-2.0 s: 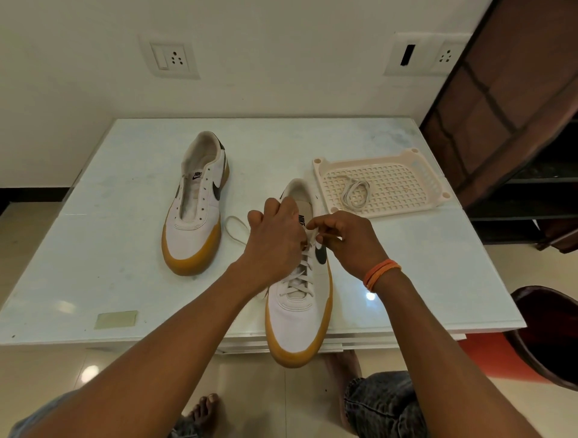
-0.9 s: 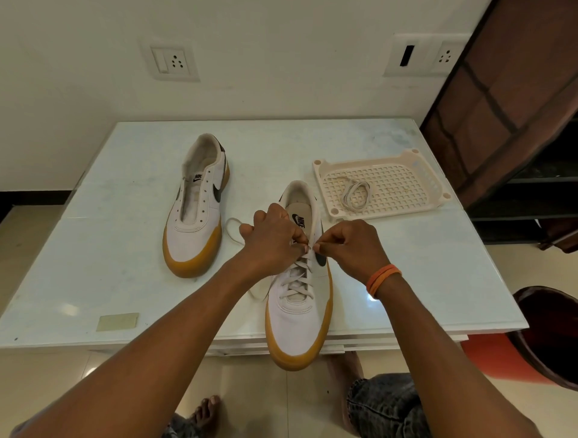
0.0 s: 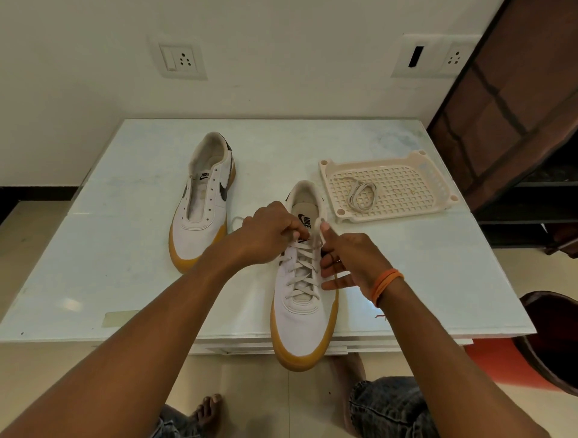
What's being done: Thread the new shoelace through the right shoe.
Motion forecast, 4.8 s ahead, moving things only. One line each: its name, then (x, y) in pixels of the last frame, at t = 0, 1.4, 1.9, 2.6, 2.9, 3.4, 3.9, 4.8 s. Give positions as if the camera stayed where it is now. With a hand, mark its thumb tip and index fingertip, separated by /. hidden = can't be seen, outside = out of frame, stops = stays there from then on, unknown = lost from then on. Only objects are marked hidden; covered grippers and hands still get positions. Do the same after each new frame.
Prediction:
left hand: (298, 232)/(309, 236) (278, 220)/(299, 224) (309, 248)/(309, 242) (309, 243)/(309, 242) (309, 243)/(303, 244) (310, 245)/(303, 235) (281, 255)/(275, 263) (301, 212)/(294, 214)
right hand: (320, 225)/(320, 255) (340, 235)/(336, 240) (324, 250)/(321, 242) (334, 243)/(336, 238) (360, 227)/(364, 230) (408, 222)/(397, 213) (344, 220)/(341, 216) (289, 231)/(299, 198)

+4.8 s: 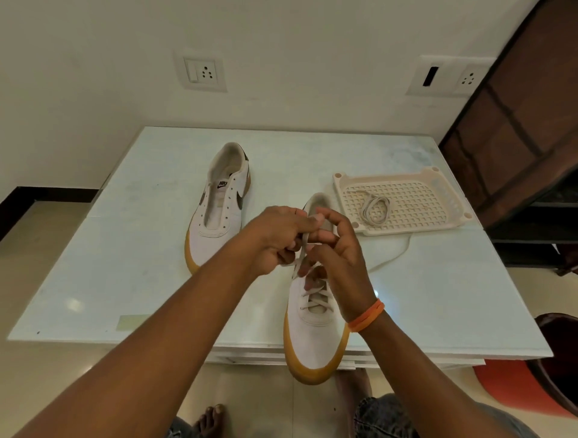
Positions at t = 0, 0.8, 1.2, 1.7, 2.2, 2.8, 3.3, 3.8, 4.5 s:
white shoelace: (312, 281) (317, 270) (315, 269) (320, 276) stops
left hand: (320, 223)/(312, 226) (286, 202)/(263, 236) (248, 229)/(225, 261) (342, 233)/(342, 227) (331, 234)/(331, 238) (315, 233)/(317, 234) (327, 239)/(325, 237) (333, 245)/(326, 244) (302, 233)/(320, 238)
right hand: (308, 242)/(318, 210) (371, 222)/(360, 221) (354, 230)/(345, 229) (337, 234)/(336, 232) (341, 227)/(342, 227) (345, 236)/(345, 243) (342, 240)/(341, 243) (357, 233)/(353, 239) (343, 245)/(347, 238)

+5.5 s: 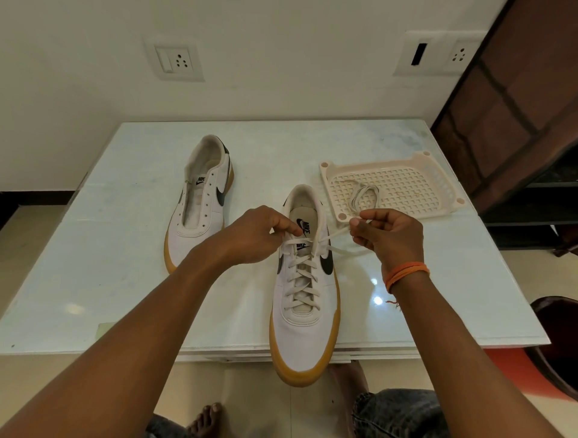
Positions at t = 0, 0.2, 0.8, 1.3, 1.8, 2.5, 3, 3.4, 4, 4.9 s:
left hand: (285, 232)/(303, 230) (284, 233)/(303, 231) (295, 242)/(301, 239) (310, 263)/(313, 245) (299, 234)/(308, 232) (298, 234)/(304, 240) (298, 235)/(303, 241) (291, 233)/(302, 227) (288, 242)/(299, 231) (281, 248)/(281, 243)
right hand: (352, 221)/(361, 216) (350, 222)/(357, 217) (349, 226)/(355, 218) (353, 222)/(361, 216) (327, 228)/(341, 235) (364, 212)/(384, 211) (398, 265)/(396, 246) (389, 204)/(391, 193) (315, 231)/(310, 226) (297, 241)/(292, 242)

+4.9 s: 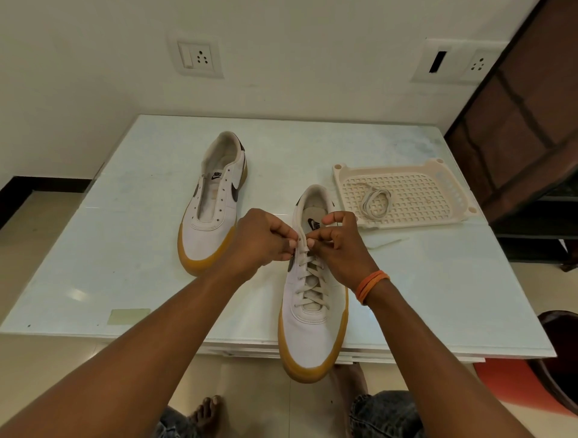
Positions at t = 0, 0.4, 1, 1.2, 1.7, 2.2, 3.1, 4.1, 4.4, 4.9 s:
left hand: (294, 246)/(294, 242) (301, 241)/(298, 241) (267, 230)/(263, 234) (238, 204)/(237, 208) (295, 232)/(280, 255) (297, 229)/(293, 234) (266, 196)/(275, 201) (240, 196)/(241, 203) (301, 232)/(266, 209) (328, 292)/(290, 223)
right hand: (309, 240)/(304, 241) (310, 240)/(304, 241) (344, 224)/(340, 216) (345, 222)/(340, 221) (355, 215)/(344, 210) (339, 238)/(340, 239) (338, 252)/(334, 241) (354, 235)/(331, 231) (338, 224)/(323, 220) (320, 235)/(321, 243)

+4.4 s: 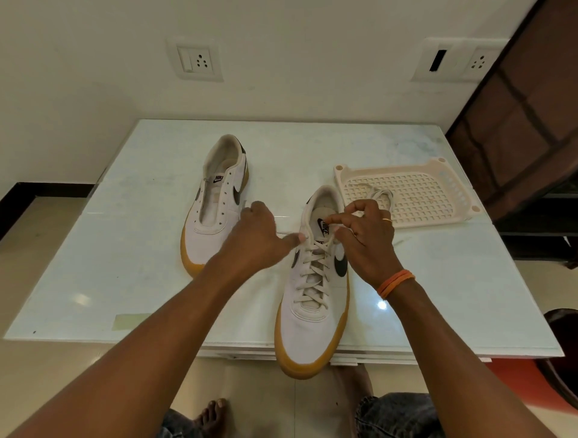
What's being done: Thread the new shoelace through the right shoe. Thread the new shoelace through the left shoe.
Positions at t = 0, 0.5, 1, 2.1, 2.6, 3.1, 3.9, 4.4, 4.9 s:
white sneaker with gum sole: (313, 285) (317, 287) (318, 279) (303, 247) (302, 169) (303, 161) stops
white sneaker with gum sole: (214, 204) (214, 204) (214, 204) (214, 204) (197, 199) (221, 228) (291, 311) (292, 310) (292, 296)
white shoelace: (313, 267) (315, 265) (313, 255) (302, 153) stops
left hand: (303, 235)/(268, 212) (332, 294)/(293, 226) (339, 296)/(291, 232) (317, 322)/(287, 243) (272, 203)/(263, 177) (261, 249)/(212, 234) (327, 335)/(272, 289) (312, 337)/(273, 288) (313, 332)/(275, 276)
right hand: (341, 226)/(325, 223) (322, 237)/(324, 245) (314, 231)/(316, 235) (299, 267)/(315, 237) (293, 199)/(309, 168) (272, 238)/(279, 214) (317, 307)/(314, 287) (319, 303)/(318, 293) (377, 215)/(382, 204)

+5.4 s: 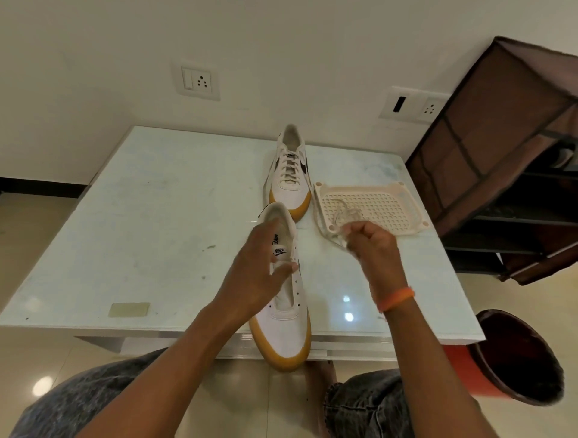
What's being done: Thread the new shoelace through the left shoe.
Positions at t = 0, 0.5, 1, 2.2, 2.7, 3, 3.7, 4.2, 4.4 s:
white shoelace: (345, 219) (307, 264) (306, 258) (318, 287) (340, 288) (304, 275) (307, 294) (347, 290) (345, 293)
left hand: (299, 261)/(284, 219) (262, 222)/(274, 228) (306, 248)/(303, 265) (308, 262)/(308, 271) (292, 262)/(292, 272) (291, 268)/(297, 275) (293, 283)/(294, 267) (257, 312)/(260, 311) (264, 312)/(265, 312)
right hand: (343, 231)/(340, 232) (348, 297)/(349, 306) (301, 261)/(290, 262) (316, 280)/(313, 257) (353, 277)/(355, 264) (307, 279)/(301, 260) (297, 283)/(293, 276) (291, 304)/(289, 304) (287, 303)/(283, 304)

